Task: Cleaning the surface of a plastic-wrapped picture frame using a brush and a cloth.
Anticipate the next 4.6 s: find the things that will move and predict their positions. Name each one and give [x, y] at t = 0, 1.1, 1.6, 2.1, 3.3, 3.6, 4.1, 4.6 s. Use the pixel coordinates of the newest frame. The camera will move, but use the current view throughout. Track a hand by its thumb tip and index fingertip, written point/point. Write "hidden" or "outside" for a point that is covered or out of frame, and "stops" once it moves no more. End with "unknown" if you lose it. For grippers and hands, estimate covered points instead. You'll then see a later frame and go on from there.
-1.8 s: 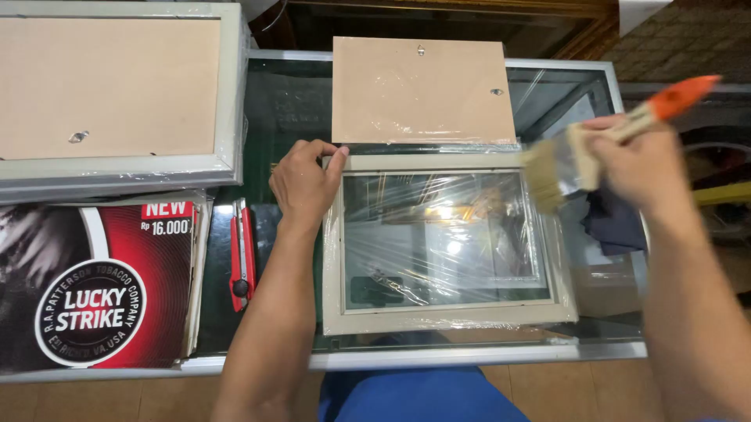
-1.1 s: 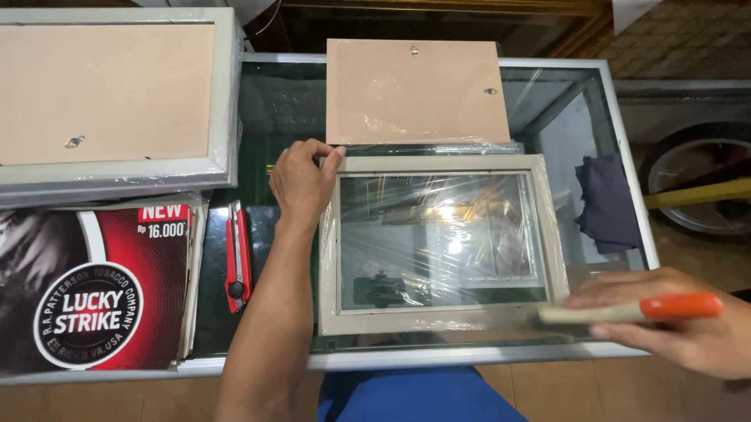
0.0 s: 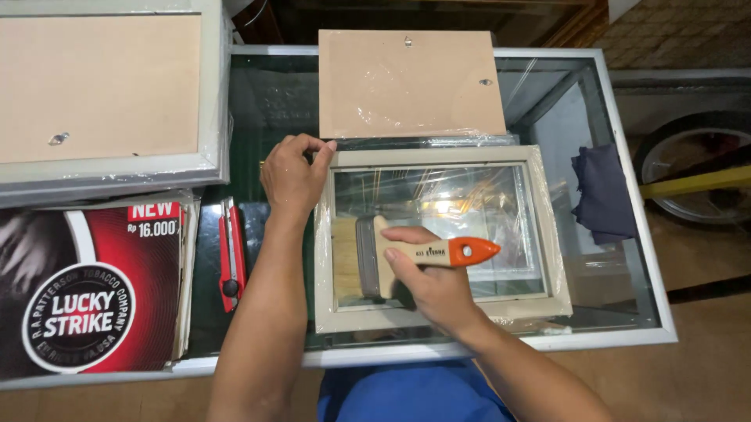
wide paintbrush with orange-tipped wooden handle: [401, 254] [593, 207] [411, 174] [638, 208] [497, 205] [503, 207] [473, 137] [437, 117]
left hand: [331, 150]/[323, 155] [320, 149]/[313, 142] [318, 147]/[311, 140] [320, 147]/[316, 143] [318, 148]/[316, 146] [320, 150]/[319, 148] [323, 154]/[320, 150] [314, 148]/[316, 145]
right hand: [385, 254]/[382, 233] [578, 207]/[576, 190] [406, 175]/[400, 156] [650, 211]/[634, 179] [504, 202]/[496, 201] [541, 221]/[527, 204] [465, 149]/[475, 147] [444, 146]/[450, 129]

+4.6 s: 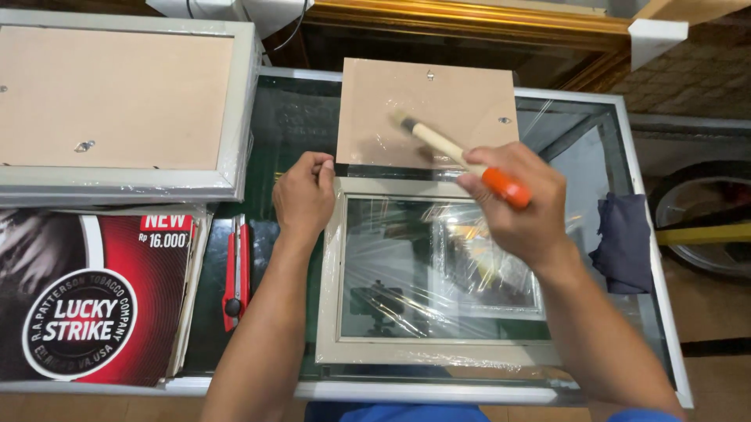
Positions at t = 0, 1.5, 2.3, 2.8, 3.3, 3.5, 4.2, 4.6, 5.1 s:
wide paintbrush with orange-tipped wooden handle: [452, 150] [437, 388] [477, 194] [497, 208] [508, 222] [496, 224] [572, 219] [514, 297] [507, 199]
left hand: [327, 168]/[330, 165] [343, 176]/[335, 169] [343, 177]/[336, 169] [342, 177]/[335, 169] [342, 177]/[335, 169] [342, 176]/[335, 168] [342, 176]/[334, 168] [335, 173]/[332, 170] [334, 172]/[329, 163]
right hand: [457, 179]/[464, 162] [474, 418]/[457, 409] [485, 220]/[487, 203] [516, 232]/[511, 214] [545, 249]/[529, 235] [514, 256]/[506, 226] [591, 238]/[586, 225] [592, 323]/[554, 279] [526, 186]/[523, 185]

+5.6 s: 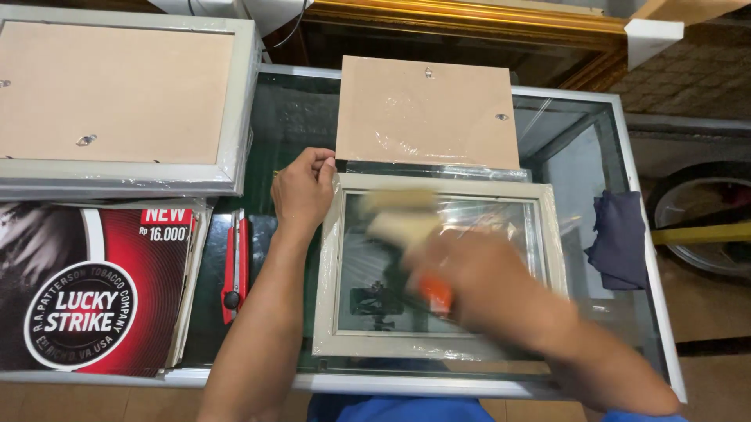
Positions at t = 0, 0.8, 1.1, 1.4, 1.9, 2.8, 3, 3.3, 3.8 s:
wide paintbrush with orange-tipped wooden handle: [413, 240] [400, 291] [386, 258] [405, 231] [419, 284] [436, 352] [446, 248] [443, 338] [454, 299]
left hand: [327, 165]/[328, 160] [320, 158]/[321, 153] [324, 157]/[323, 155] [340, 169]/[334, 162] stops
right hand: [424, 286]/[410, 264] [445, 320]/[424, 309] [422, 309]/[397, 292] [446, 274]/[421, 254] [461, 311]/[459, 322] [462, 400]/[458, 386] [473, 285]/[455, 266] [488, 366]/[453, 359] [499, 342]/[470, 331]

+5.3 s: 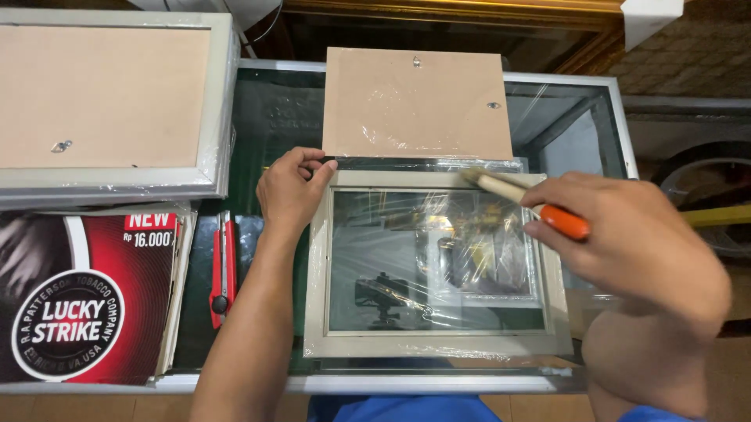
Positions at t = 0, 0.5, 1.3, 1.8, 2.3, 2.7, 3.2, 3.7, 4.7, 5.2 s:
wide paintbrush with orange-tipped wooden handle: [516, 195] [563, 198] [381, 322] [628, 270] [427, 242] [542, 239] [553, 199] [417, 276] [402, 252] [451, 277]
left hand: [330, 167]/[321, 160] [329, 167]/[320, 160] [330, 168]/[320, 161] [331, 168]/[321, 162] [328, 167]/[323, 160] [322, 162]/[320, 161] [320, 164]/[318, 162] [388, 240]/[394, 182] [405, 256]/[416, 248] [458, 293]/[442, 288]
right hand: [540, 229]/[535, 205] [596, 227]/[581, 200] [426, 378]/[408, 352] [649, 298]/[643, 294] [455, 252]/[456, 247] [560, 258]/[551, 241] [587, 182]/[575, 176] [444, 284]/[431, 260] [524, 171]/[524, 174] [527, 167]/[526, 172]

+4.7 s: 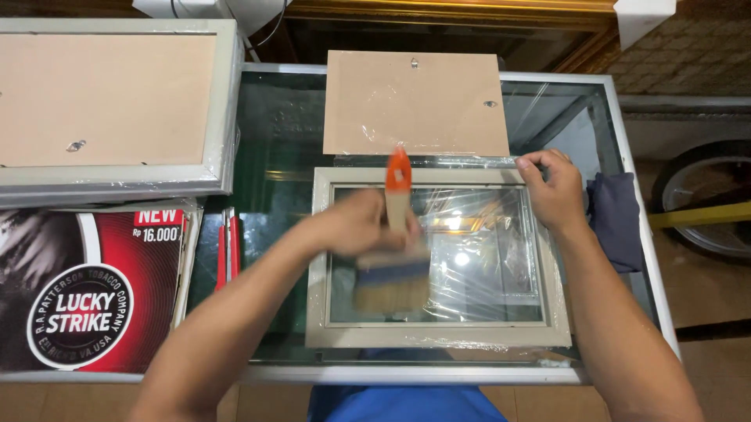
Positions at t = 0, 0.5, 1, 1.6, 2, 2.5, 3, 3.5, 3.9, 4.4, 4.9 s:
wide paintbrush with orange-tipped wooden handle: [397, 240] [445, 264] [481, 274] [522, 261] [545, 259] [512, 164] [362, 182] [487, 213] [422, 226] [360, 265] [400, 270]
left hand: [400, 243]/[410, 237] [451, 279]/[436, 274] [483, 298]/[487, 283] [536, 264]/[533, 252] [554, 281]/[556, 268] [540, 151]/[531, 144] [372, 170]/[375, 176] [502, 210]/[500, 197] [431, 226]/[431, 210] [361, 275]/[376, 266] [407, 286]/[412, 273]
right hand: [520, 163]/[520, 166] [523, 159]/[523, 164] [525, 158]/[524, 163] [530, 153]/[523, 163] [598, 143]/[541, 138] [602, 146]/[545, 134] [558, 145]/[529, 147] [556, 142]/[528, 147] [553, 145]/[529, 148] [546, 146]/[524, 150] [547, 146]/[525, 150]

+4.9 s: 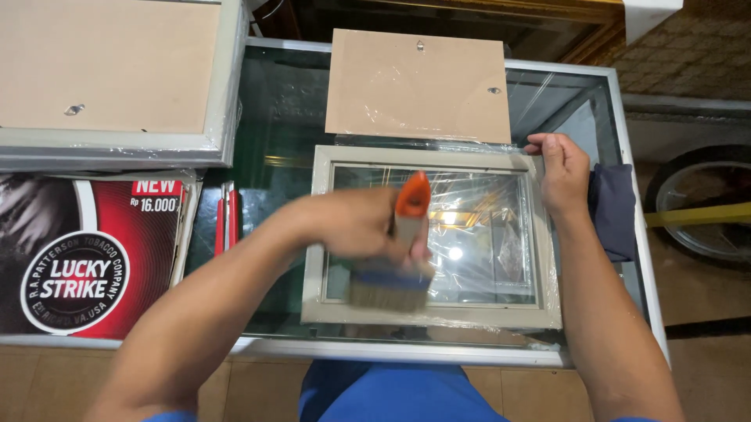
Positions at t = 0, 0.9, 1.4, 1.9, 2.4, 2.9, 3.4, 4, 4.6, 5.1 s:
wide paintbrush with orange-tipped wooden handle: [399, 249] [459, 202] [482, 135] [470, 121] [497, 126] [524, 149] [537, 228] [476, 148] [357, 196] [389, 244]
left hand: [405, 264]/[410, 251] [448, 219]/[455, 210] [478, 146]/[486, 146] [480, 125]/[486, 124] [503, 128]/[522, 118] [518, 136]/[527, 133] [554, 249]/[543, 227] [487, 145]/[481, 142] [362, 223]/[381, 216] [377, 263]/[414, 247]
right hand: [550, 136]/[528, 139] [549, 137]/[528, 141] [551, 135]/[530, 139] [547, 136]/[528, 139] [549, 139]/[530, 142] [548, 134]/[529, 145] [614, 130]/[547, 128] [554, 138]/[525, 141] [549, 140]/[528, 142] [547, 142]/[530, 143]

